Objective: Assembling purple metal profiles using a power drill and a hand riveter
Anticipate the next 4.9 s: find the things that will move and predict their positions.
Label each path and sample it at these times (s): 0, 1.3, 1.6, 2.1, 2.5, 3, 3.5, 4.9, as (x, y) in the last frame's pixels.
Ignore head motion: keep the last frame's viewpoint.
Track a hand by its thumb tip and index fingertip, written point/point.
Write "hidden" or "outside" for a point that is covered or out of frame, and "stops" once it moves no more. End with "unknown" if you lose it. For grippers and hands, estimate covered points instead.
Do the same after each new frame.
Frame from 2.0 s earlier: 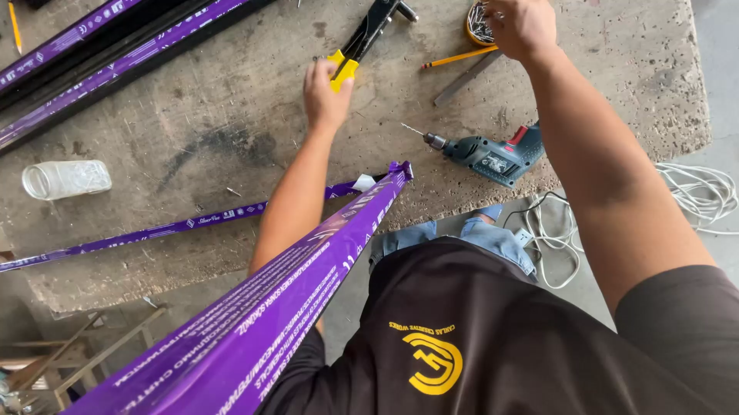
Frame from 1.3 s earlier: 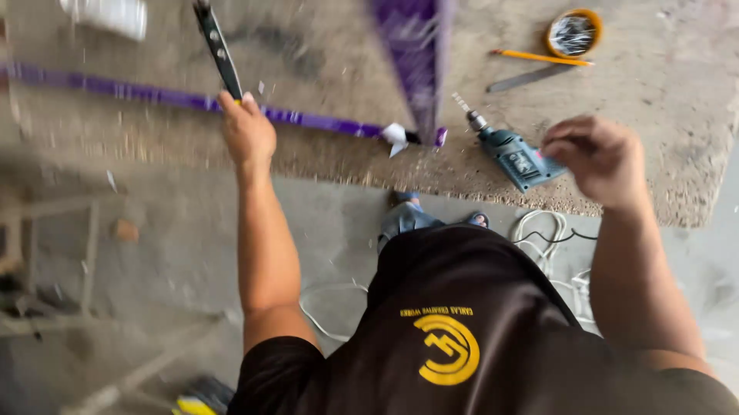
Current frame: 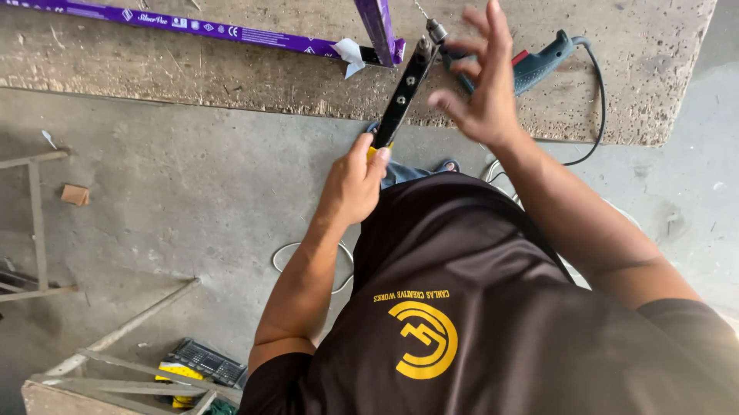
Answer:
hand riveter with yellow handles: (398, 106) (479, 121) (454, 117) (423, 125) (416, 125) (426, 114) (414, 123) (424, 122)
wide purple metal profile: (375, 23) outside outside (251, 13) (238, 33) (233, 39) (223, 51) (235, 51)
narrow purple metal profile: (191, 25) (189, 21) (187, 13) (203, 4) outside outside outside outside
left hand: (387, 151)/(381, 145) (384, 76)/(378, 46) (390, 75)/(380, 52) (393, 70)/(386, 57) (397, 66)/(384, 55) (395, 64)/(384, 55) (395, 63)/(388, 55) (385, 63)/(387, 51)
right hand: (426, 109)/(435, 39) (470, 120)/(469, 117) (457, 109)/(434, 126) (421, 120)/(407, 127) (408, 114)/(398, 134) (420, 119)/(427, 148) (401, 115)/(397, 136) (420, 118)/(403, 145)

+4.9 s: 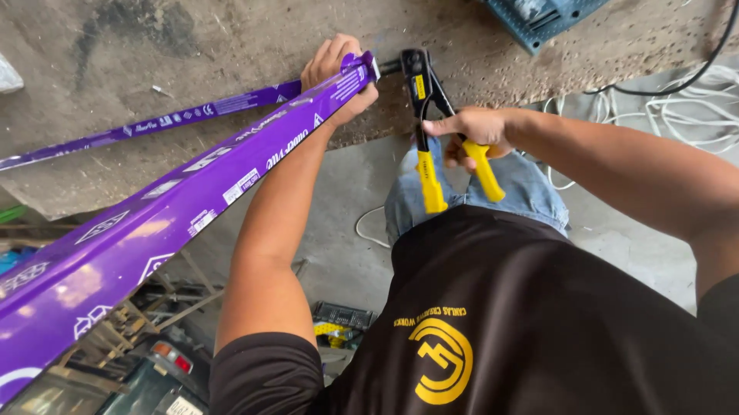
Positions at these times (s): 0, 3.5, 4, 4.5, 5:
teal power drill: (540, 20) (540, 20) (540, 20) (540, 20) outside
wide purple metal profile: (196, 196) (202, 198) (234, 251) (224, 236) (176, 124)
narrow purple metal profile: (167, 120) (140, 107) (141, 113) (150, 112) (144, 114)
left hand: (358, 77)/(354, 65) (373, 57)/(358, 37) (373, 66)/(358, 42) (372, 67)/(359, 44) (380, 51)/(362, 33)

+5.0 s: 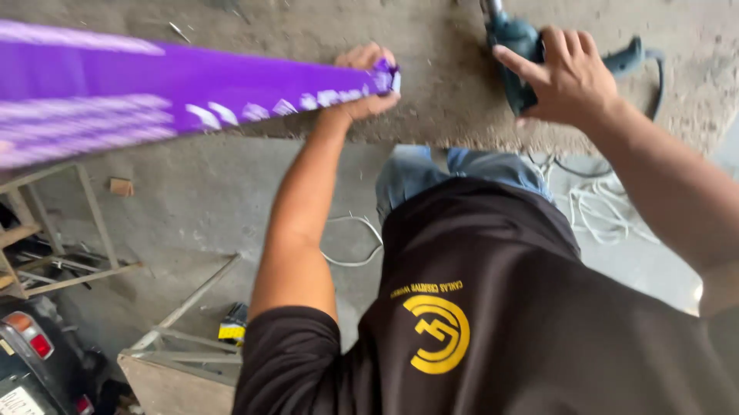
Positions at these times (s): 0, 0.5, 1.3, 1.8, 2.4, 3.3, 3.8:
teal power drill: (529, 63) (554, 144) (507, 106) (511, 97) (502, 95) (506, 78) (510, 72)
wide purple metal profile: (202, 90) (218, 41) (227, 93) (218, 110) (217, 165) (240, 167) (237, 168)
narrow purple metal profile: (176, 71) (175, 72) (217, 56) (224, 50) (193, 41) (197, 31) (202, 35)
left hand: (399, 94)/(388, 76) (383, 106)/(392, 90) (392, 81)/(395, 74) (392, 82)/(389, 73) (382, 81)/(375, 76) (384, 87)/(375, 75) (384, 79)/(377, 74)
right hand: (523, 132)/(500, 49) (561, 186)/(577, 139) (513, 105)/(506, 104) (512, 96)/(499, 101) (503, 97)/(494, 109) (499, 102)/(493, 104) (491, 97)/(485, 100)

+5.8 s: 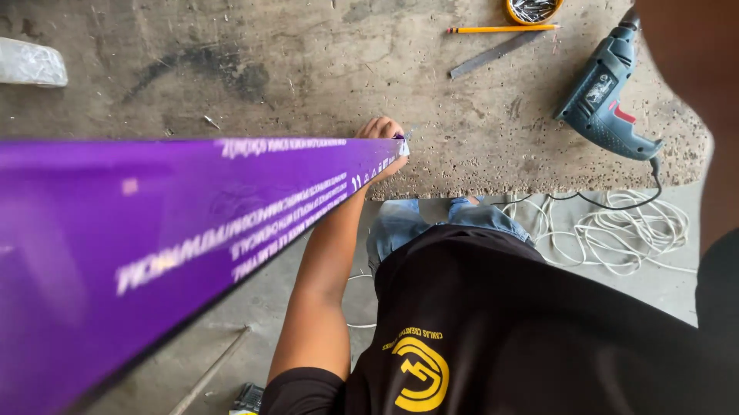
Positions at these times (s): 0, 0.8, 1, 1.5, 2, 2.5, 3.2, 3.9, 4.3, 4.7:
hand riveter with yellow handles: hidden hidden (552, 101) (449, 188) (450, 190) (441, 192) (441, 194) (433, 198) (440, 195) (428, 198)
wide purple metal profile: (208, 213) (217, 190) (242, 163) (278, 161) (275, 155) (276, 164) (264, 180) (228, 224) (237, 254) (249, 247)
narrow purple metal profile: hidden (188, 143) hidden hidden hidden hidden (230, 152) (209, 150) (217, 149) (230, 150)

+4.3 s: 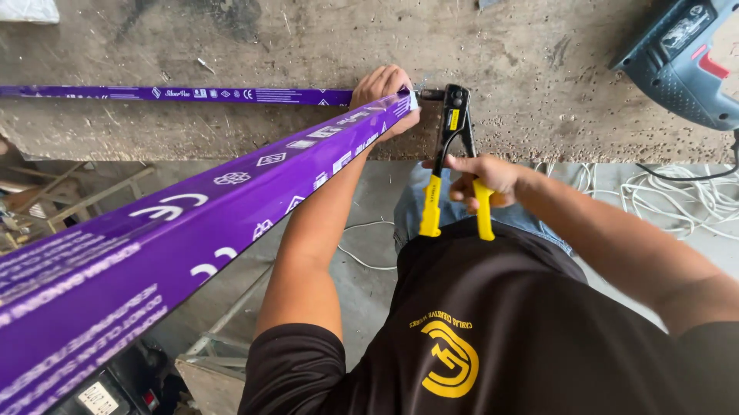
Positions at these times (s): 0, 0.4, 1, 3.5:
wide purple metal profile: (219, 219) (233, 211) (234, 207) (393, 60)
narrow purple metal profile: (202, 93) (217, 94) (216, 90) (166, 86)
left hand: (416, 106)/(404, 89) (415, 112)/(401, 90) (407, 108)/(401, 89) (318, 42)/(316, 21)
right hand: (448, 155)/(444, 178) (429, 152)/(423, 172) (454, 144)/(421, 166) (609, 76)/(710, 12)

